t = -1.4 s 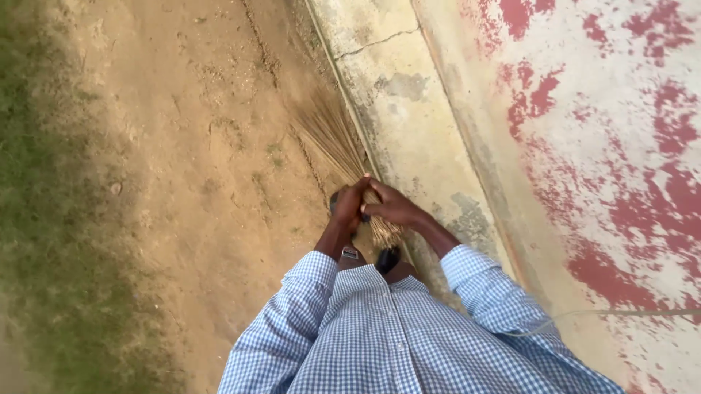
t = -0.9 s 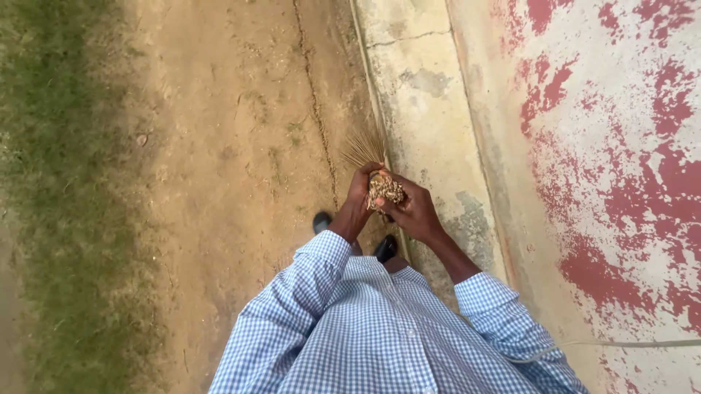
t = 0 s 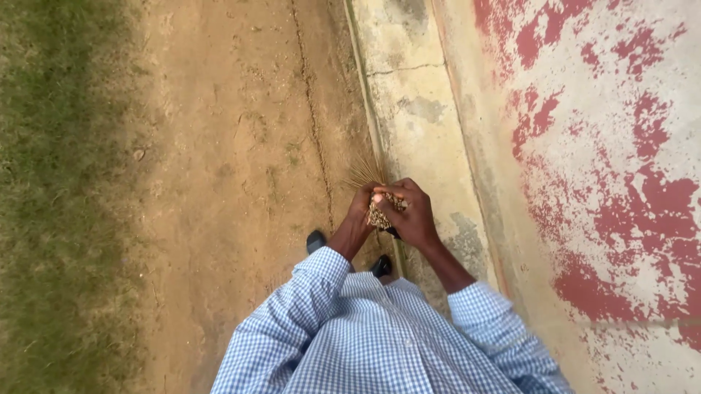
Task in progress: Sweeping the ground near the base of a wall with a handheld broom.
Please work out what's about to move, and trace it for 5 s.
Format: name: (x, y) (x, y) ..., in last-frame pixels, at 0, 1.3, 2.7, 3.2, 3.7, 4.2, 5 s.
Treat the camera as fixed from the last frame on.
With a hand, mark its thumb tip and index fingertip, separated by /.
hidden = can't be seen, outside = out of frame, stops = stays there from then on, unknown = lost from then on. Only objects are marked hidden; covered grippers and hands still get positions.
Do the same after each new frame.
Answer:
right hand: (378, 200)/(378, 188) (384, 189)/(374, 187) (373, 193)/(363, 183) (363, 211)/(365, 183) (377, 197)/(367, 186) (378, 193)/(368, 184) (383, 183)/(369, 187)

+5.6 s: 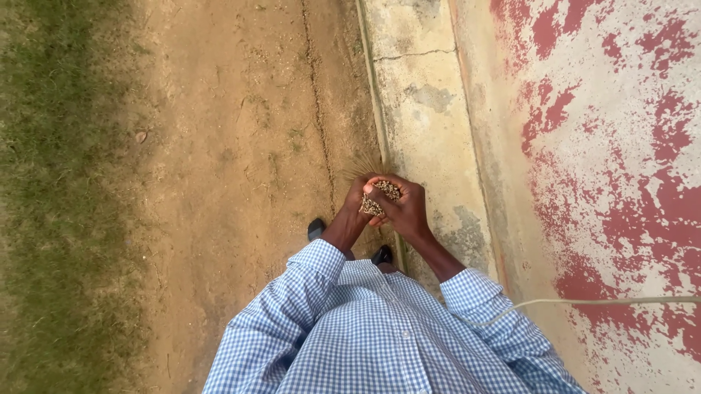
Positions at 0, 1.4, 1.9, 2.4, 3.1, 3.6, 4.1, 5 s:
brown stick hand broom: (378, 194) (374, 191) (370, 191) (369, 187) (342, 169) (301, 145) (295, 111) outside
left hand: (376, 175)/(387, 177) (371, 167)/(380, 174) (367, 168)/(376, 172) (367, 166)/(375, 169) (344, 149)/(351, 153) (309, 127)/(314, 132) (301, 99)/(309, 103) (396, 26)/(393, 41)
right hand: (370, 189)/(368, 181) (392, 177)/(370, 180) (378, 188)/(367, 174) (371, 199)/(362, 174) (341, 172)/(331, 153) (292, 130)/(288, 127) (285, 83)/(279, 88) (386, 43)/(401, 19)

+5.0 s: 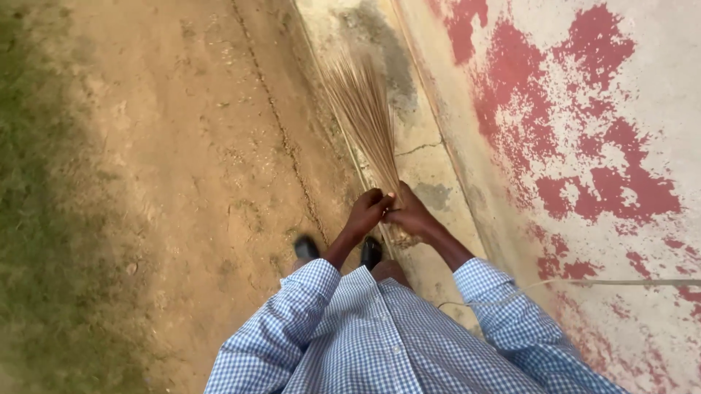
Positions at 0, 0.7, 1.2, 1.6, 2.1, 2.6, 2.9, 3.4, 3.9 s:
brown stick hand broom: (376, 148) (372, 140) (336, 159) (376, 159) (413, 151) (383, 128) (387, 130) (396, 105) (373, 53)
left hand: (390, 196)/(388, 201) (331, 180)/(330, 180) (320, 177)/(322, 179) (323, 178)/(325, 178) (333, 183)/(336, 181) (356, 167)/(357, 167) (348, 158)/(349, 158) (325, 108)/(328, 111) (317, 97)/(322, 99)
right hand: (385, 219)/(393, 180) (347, 210)/(365, 185) (326, 205)/(344, 191) (353, 199)/(368, 193) (391, 203)/(404, 181) (389, 190)/(402, 160) (381, 177)/(385, 166) (381, 160)/(391, 144) (357, 108)/(374, 93)

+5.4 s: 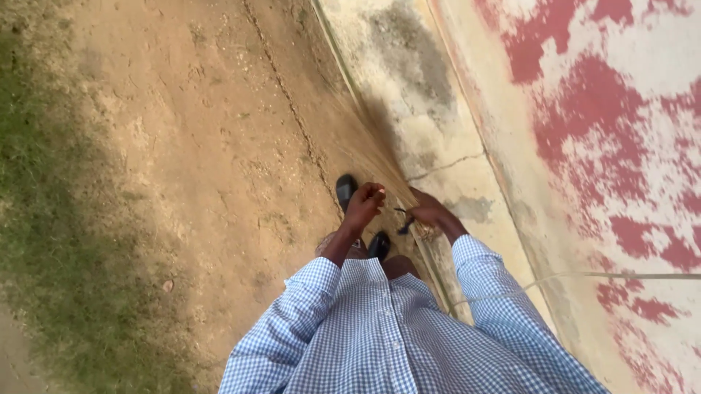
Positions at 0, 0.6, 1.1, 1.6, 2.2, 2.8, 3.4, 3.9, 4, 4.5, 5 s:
brown stick hand broom: (386, 166) (393, 181) (387, 163) (400, 118) (395, 71) (376, 45) (369, 32) outside outside outside outside
left hand: (383, 190)/(384, 189) (379, 213)/(381, 210) (343, 188)/(347, 186) (327, 156)/(331, 154) (353, 91)/(355, 92) (357, 58)/(359, 61) (357, 51)/(359, 53) outside/(341, 5) outside outside outside
right hand: (407, 214)/(407, 186) (401, 237)/(406, 209) (373, 208)/(387, 192) (373, 153)/(395, 145) (399, 121)/(406, 102) (391, 86)/(395, 68) (386, 85)/(395, 50) (376, 47)/(388, 6) (378, 41)/(393, 6) outside (327, 1)/outside

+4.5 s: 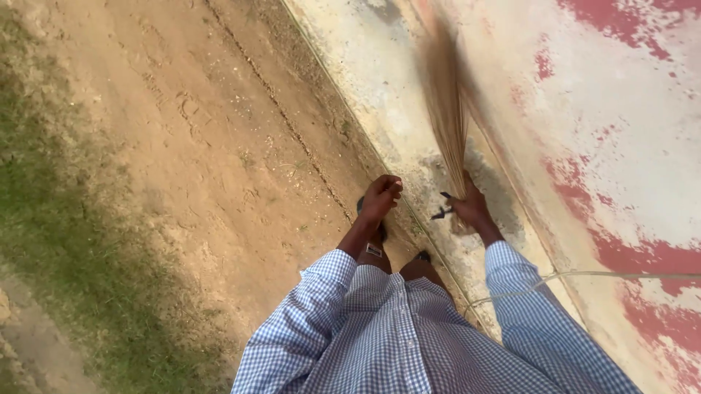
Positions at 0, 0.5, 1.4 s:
brown stick hand broom: (451, 131) (397, 137) (406, 177)
left hand: (400, 183)/(401, 181) (377, 183)/(379, 182) (404, 219)/(405, 214)
right hand: (446, 202)/(463, 168) (404, 191)/(419, 155) (441, 231)/(439, 193)

